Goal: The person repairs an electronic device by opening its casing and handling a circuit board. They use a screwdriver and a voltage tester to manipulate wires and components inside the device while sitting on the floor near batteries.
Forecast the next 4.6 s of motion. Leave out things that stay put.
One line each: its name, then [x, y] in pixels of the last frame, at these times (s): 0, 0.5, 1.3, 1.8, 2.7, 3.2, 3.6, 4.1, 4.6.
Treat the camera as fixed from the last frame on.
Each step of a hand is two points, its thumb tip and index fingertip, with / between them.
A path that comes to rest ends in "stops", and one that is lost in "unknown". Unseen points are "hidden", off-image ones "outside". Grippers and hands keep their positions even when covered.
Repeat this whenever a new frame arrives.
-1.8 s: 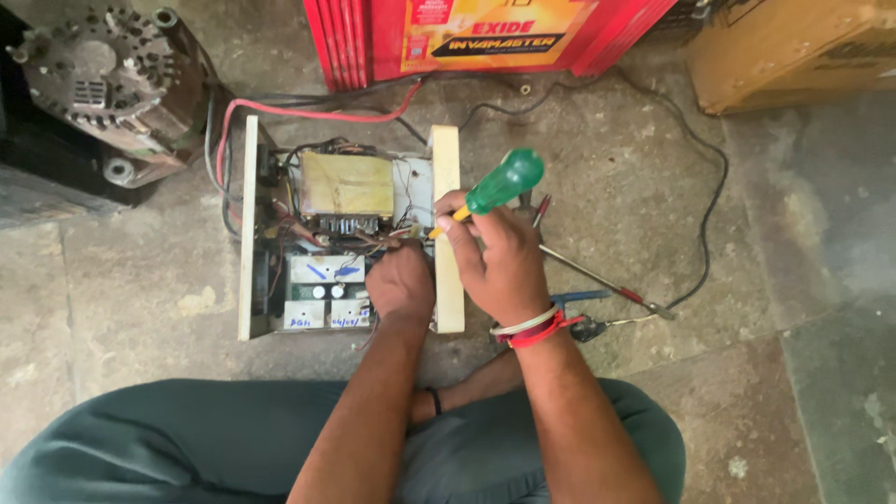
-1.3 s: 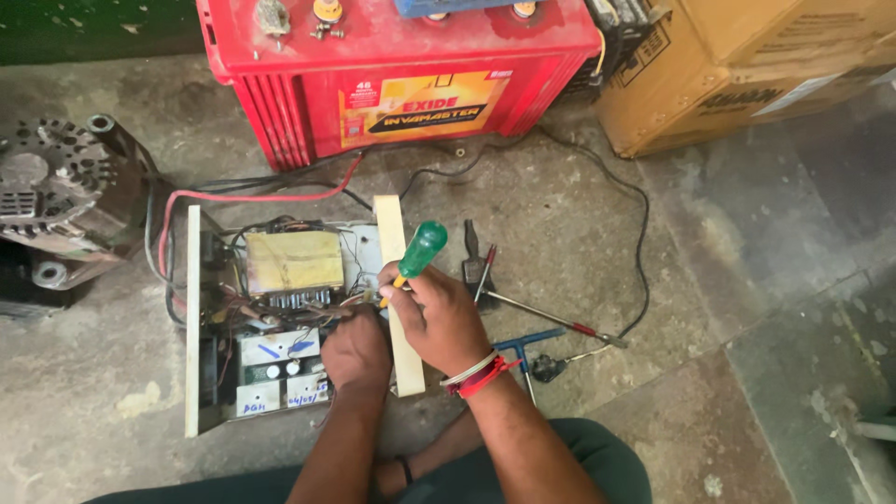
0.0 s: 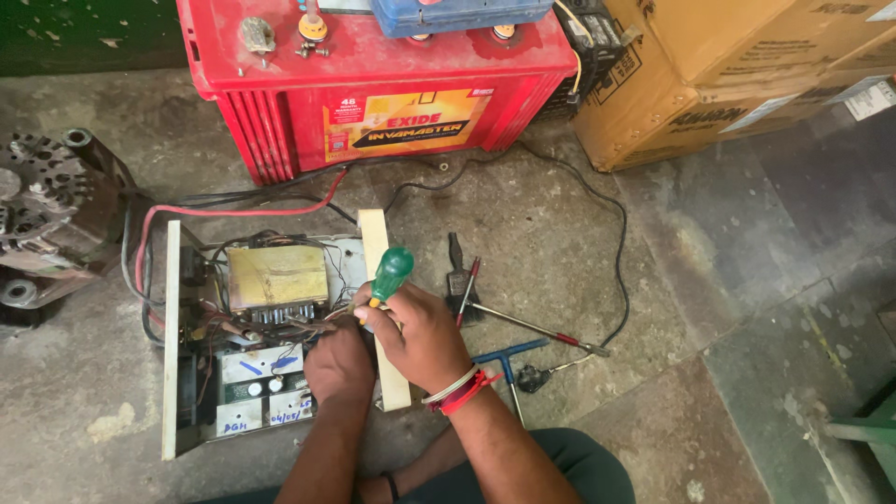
left hand: [351, 334]/[352, 338] [356, 332]/[351, 335] [363, 339]/[355, 334] [356, 359]/[354, 338] [367, 330]/[363, 312] [364, 329]/[359, 323] stops
right hand: [361, 309]/[363, 297] [366, 310]/[361, 292] [362, 319]/[362, 303] [355, 319]/[367, 304] [362, 318]/[372, 299] [355, 314]/[368, 295] [357, 319]/[355, 305] [366, 323]/[349, 305] [355, 322]/[345, 290]

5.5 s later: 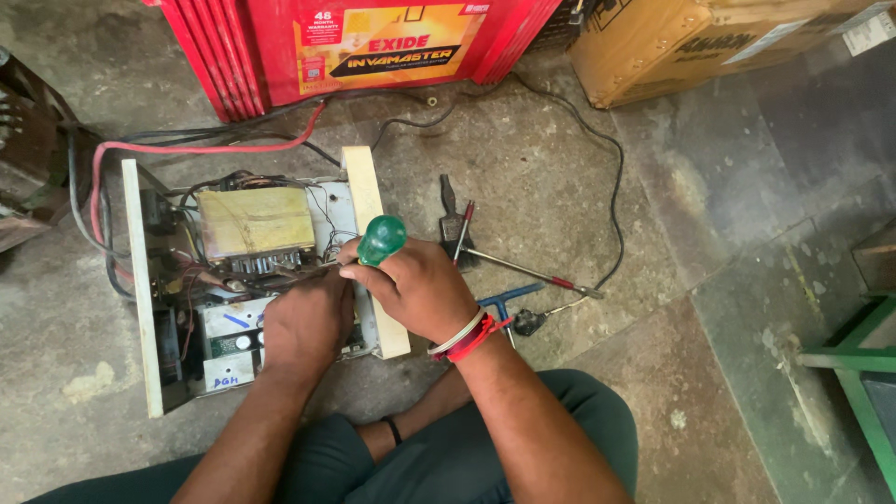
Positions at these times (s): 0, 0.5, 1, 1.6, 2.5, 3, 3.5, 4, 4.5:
green-handled screwdriver with yellow shaft: [368, 253] [375, 245] [391, 229] [393, 211] [383, 196] [355, 227] [369, 232] [374, 219] [397, 245]
left hand: [347, 286]/[341, 286] [349, 294]/[340, 289] [358, 310]/[339, 281] [357, 301]/[339, 296] [350, 287]/[337, 289] [348, 286]/[336, 280] [348, 286]/[335, 282] [359, 303]/[340, 285] [356, 309]/[335, 323]
right hand: [346, 272]/[349, 258] [349, 265]/[355, 252] [356, 255]/[364, 241] [361, 240]/[365, 216] [355, 234]/[363, 214] [345, 259]/[341, 240] [340, 260]/[348, 242] [344, 260]/[350, 242] [351, 267]/[340, 235]

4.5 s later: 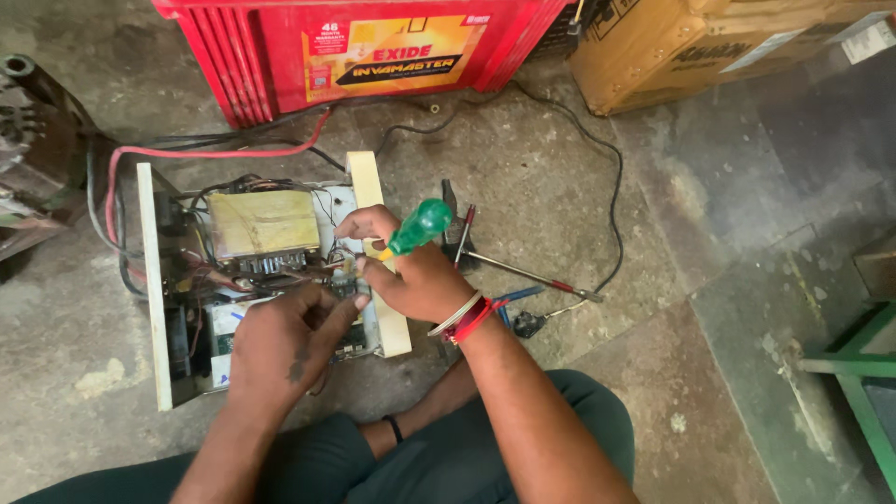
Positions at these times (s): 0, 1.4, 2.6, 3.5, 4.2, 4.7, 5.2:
green-handled screwdriver with yellow shaft: [399, 244] [388, 254] [378, 269] [382, 262] [403, 264] [552, 223] [548, 210]
left hand: [360, 305]/[339, 320] [345, 316]/[342, 288] [344, 308]/[344, 304] [353, 300]/[344, 301] [345, 294]/[345, 301] [342, 304]/[350, 280] [340, 307]/[341, 290]
right hand: [356, 264]/[345, 233] [348, 267]/[346, 260] [333, 279]/[334, 270] [337, 277]/[340, 266] [343, 283]/[345, 265] [437, 221]/[432, 210] [447, 214]/[444, 202]

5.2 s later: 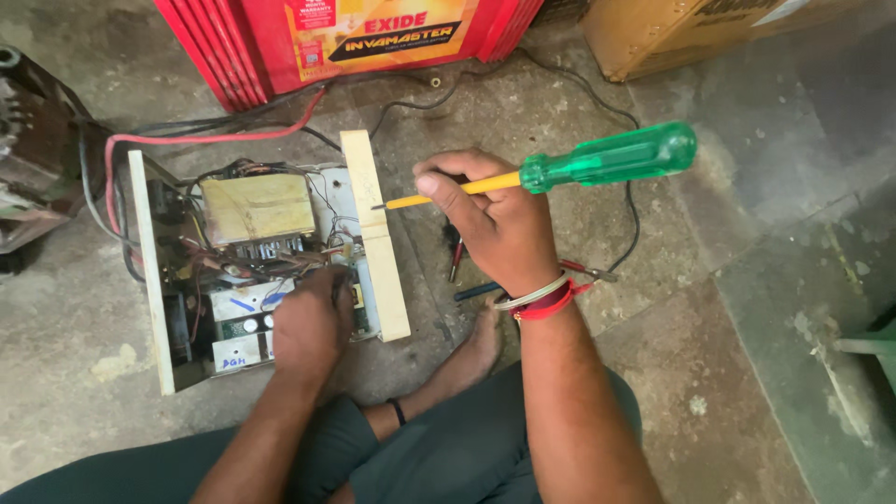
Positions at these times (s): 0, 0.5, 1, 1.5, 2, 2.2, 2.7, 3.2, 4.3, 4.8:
left hand: [343, 285]/[344, 268] [336, 280]/[343, 267] [344, 272]/[341, 266] [339, 275]/[342, 268] [338, 274]/[343, 265] stops
right hand: [426, 184]/[425, 172] [427, 187]/[424, 177] [428, 182]/[421, 174] [426, 186]/[417, 180] [422, 195]/[412, 190] [426, 190]/[416, 187] [424, 192]/[417, 187] [432, 182]/[423, 177] [421, 184]/[412, 180] [419, 181]/[408, 176]

